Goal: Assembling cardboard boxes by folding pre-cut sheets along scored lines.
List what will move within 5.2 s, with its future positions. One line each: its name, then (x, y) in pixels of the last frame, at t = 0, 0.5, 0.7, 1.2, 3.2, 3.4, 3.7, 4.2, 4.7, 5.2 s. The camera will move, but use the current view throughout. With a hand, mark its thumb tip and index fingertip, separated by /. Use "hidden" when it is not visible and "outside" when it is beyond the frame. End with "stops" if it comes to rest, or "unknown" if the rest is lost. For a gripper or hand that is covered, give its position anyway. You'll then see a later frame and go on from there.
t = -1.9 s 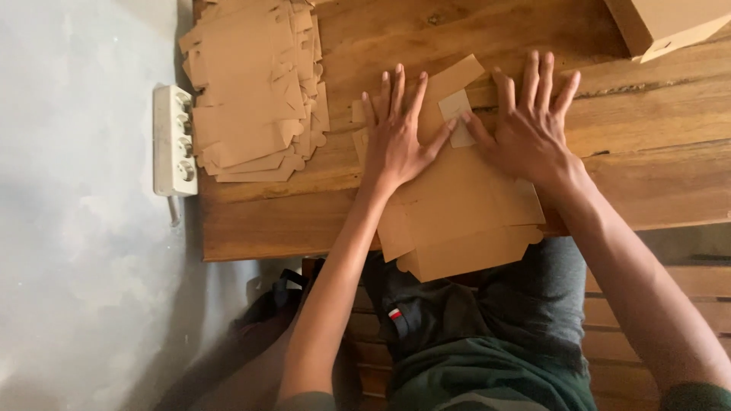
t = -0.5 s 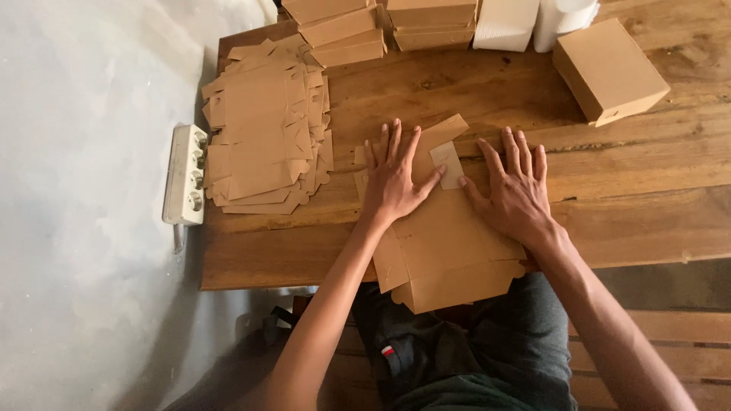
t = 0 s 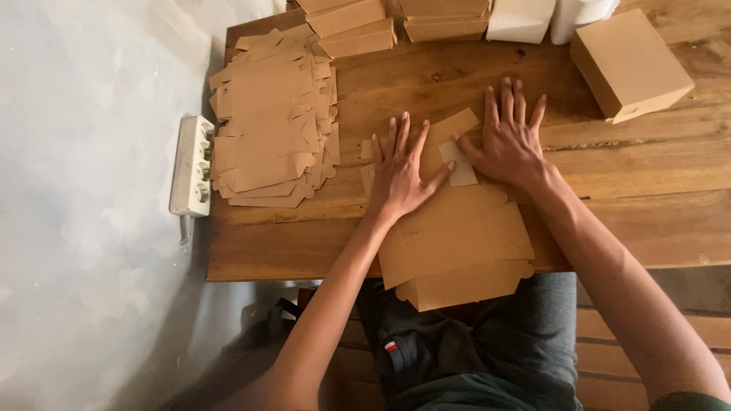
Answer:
left hand: (457, 168)/(427, 120) (456, 170)/(449, 157) (462, 187)/(450, 155) (462, 188)/(449, 155) (458, 186)/(449, 155) (459, 184)/(448, 159) (459, 180)/(454, 156) (461, 181)/(448, 157) (460, 182)/(450, 156) (364, 145)/(369, 139)
right hand: (457, 142)/(487, 90) (461, 139)/(491, 90) (467, 167)/(492, 116) (474, 183)/(501, 133) unknown

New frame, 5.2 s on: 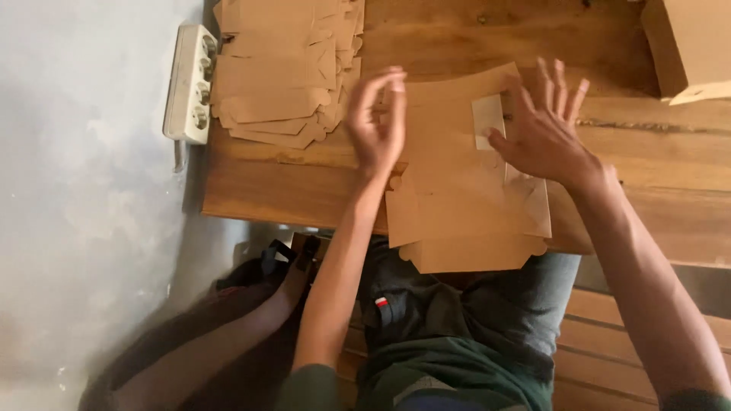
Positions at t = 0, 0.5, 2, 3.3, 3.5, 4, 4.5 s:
left hand: (396, 85)/(403, 77) (393, 128)/(384, 110) (409, 105)/(398, 65) (413, 100)/(397, 63) (417, 108)/(398, 69) (416, 158)/(389, 117) (410, 125)/(388, 90)
right hand: (489, 133)/(507, 79) (432, 115)/(421, 77) (426, 133)/(430, 115) stops

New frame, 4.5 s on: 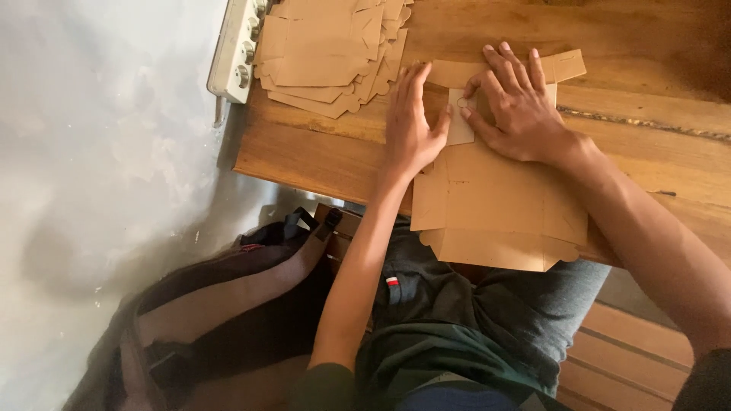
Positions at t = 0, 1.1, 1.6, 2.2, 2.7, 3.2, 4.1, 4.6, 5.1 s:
flat die-cut cardboard box blank: (500, 163) (501, 162) (501, 161) (501, 163) (502, 160) (502, 160) (502, 160) (489, 141) (509, 114)
left hand: (448, 105)/(429, 65) (447, 138)/(426, 93) (445, 125)/(425, 82) (450, 83)/(437, 41) (457, 121)/(436, 74) (447, 126)/(428, 87) (463, 117)/(435, 74) (444, 95)/(436, 113) unknown
right hand: (465, 111)/(472, 94) (465, 110)/(470, 94) (464, 110)/(471, 94) (464, 110)/(476, 90) (465, 110)/(473, 92) (466, 110)/(472, 92) (472, 108)/(478, 87) (604, 95)/(578, 54) (611, 22)/(602, 21)

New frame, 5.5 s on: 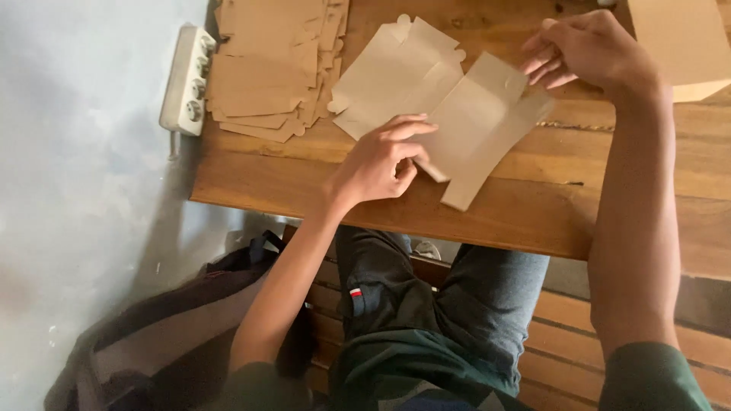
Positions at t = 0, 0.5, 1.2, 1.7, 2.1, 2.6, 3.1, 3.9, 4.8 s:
flat die-cut cardboard box blank: (440, 105) (434, 112) (430, 113) (437, 120) (440, 123) (439, 131) (434, 125) stops
left hand: (412, 159)/(426, 168) (439, 58)/(427, 19) (429, 55)/(425, 30) (451, 86)/(447, 42) (453, 103)/(442, 39) (458, 109)/(437, 38) stops
right hand: (543, 25)/(526, 58) (484, 60)/(476, 58) (464, 69)/(454, 66) (475, 89)/(465, 83) (456, 90)/(479, 37) (468, 118)/(507, 64) (455, 89)/(495, 35) (469, 112)/(501, 56) (441, 74)/(477, 22)

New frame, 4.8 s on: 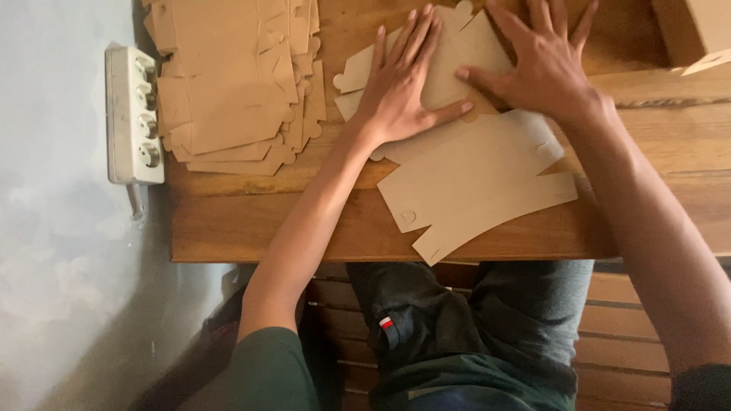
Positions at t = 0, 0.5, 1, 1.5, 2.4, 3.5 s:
right hand: (457, 71)/outside (469, 92)/(503, 17) (502, 134)/(552, 76) (465, 87)/(530, 14) (487, 113)/(545, 44) (442, 56)/outside

